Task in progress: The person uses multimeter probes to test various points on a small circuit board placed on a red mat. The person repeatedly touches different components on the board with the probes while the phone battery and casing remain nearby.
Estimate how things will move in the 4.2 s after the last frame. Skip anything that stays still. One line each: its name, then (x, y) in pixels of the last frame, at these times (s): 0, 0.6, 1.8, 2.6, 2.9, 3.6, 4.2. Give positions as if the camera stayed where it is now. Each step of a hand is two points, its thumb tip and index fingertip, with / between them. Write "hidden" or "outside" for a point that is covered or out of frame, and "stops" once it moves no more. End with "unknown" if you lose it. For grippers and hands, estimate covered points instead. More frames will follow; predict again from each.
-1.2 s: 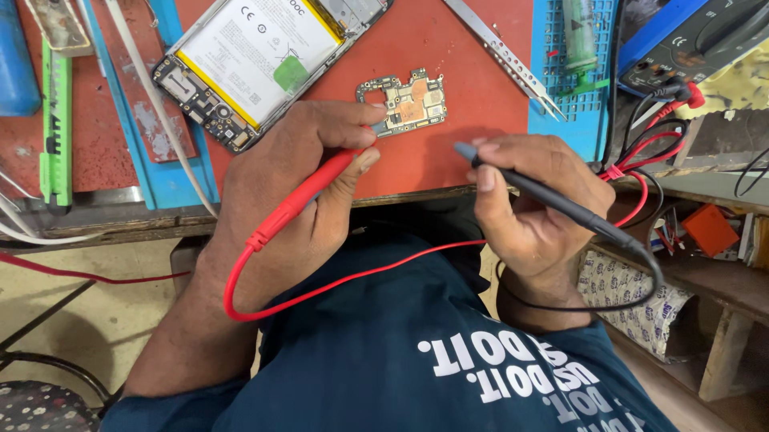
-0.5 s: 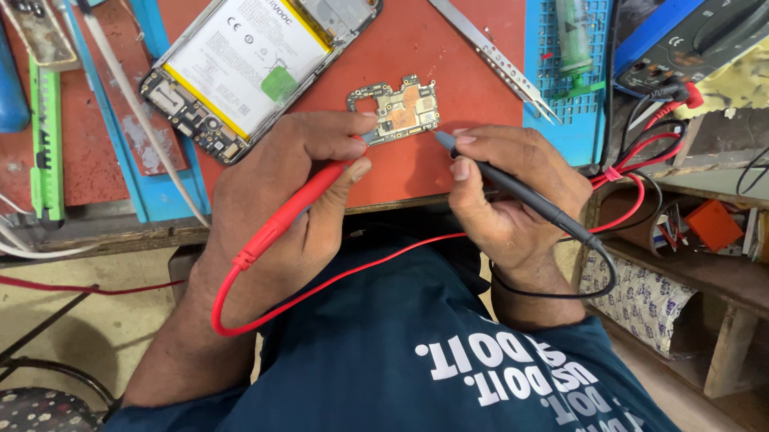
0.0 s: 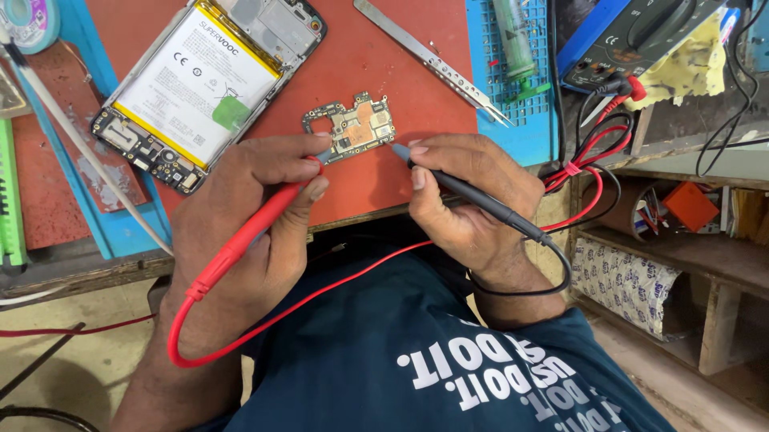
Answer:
black multimeter probe: (471, 194) (471, 191) (471, 193) (480, 207) (471, 215) (415, 178) (425, 184)
left hand: (323, 174)/(300, 164) (315, 181)/(298, 158) (318, 183)/(298, 167) (313, 186)/(293, 170) (312, 184)/(291, 172) (311, 189)/(295, 173) (328, 181)/(312, 168)
right hand: (418, 168)/(425, 151) (412, 163)/(422, 150) (414, 165)/(420, 151) (420, 177)/(427, 166) (410, 188)/(415, 183) (367, 149)/(363, 129) (377, 156)/(379, 133)

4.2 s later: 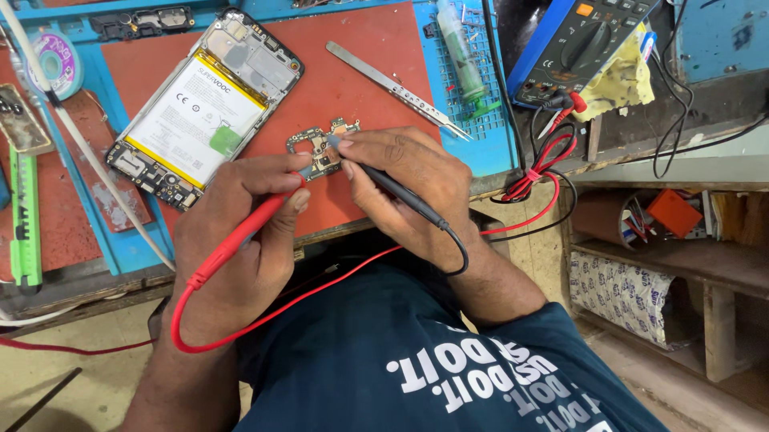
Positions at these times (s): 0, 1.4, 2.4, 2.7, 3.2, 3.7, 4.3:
red multimeter probe: (246, 228) (251, 219) (248, 230) (251, 222) (254, 223) (255, 235) (427, 335)
black multimeter probe: (390, 185) (402, 177) (385, 182) (387, 180) (390, 180) (405, 194) (462, 378)
left hand: (306, 187)/(290, 176) (304, 184)/(289, 173) (286, 197)/(275, 183) (298, 187)/(286, 173) (306, 185)/(288, 172) (292, 202)/(276, 192) (389, 338)/(386, 313)
right hand: (348, 164)/(347, 143) (362, 155)/(361, 134) (339, 159)/(337, 144) (345, 160)/(341, 140) (346, 160)/(345, 141) (357, 170)/(358, 157) (396, 355)/(396, 328)

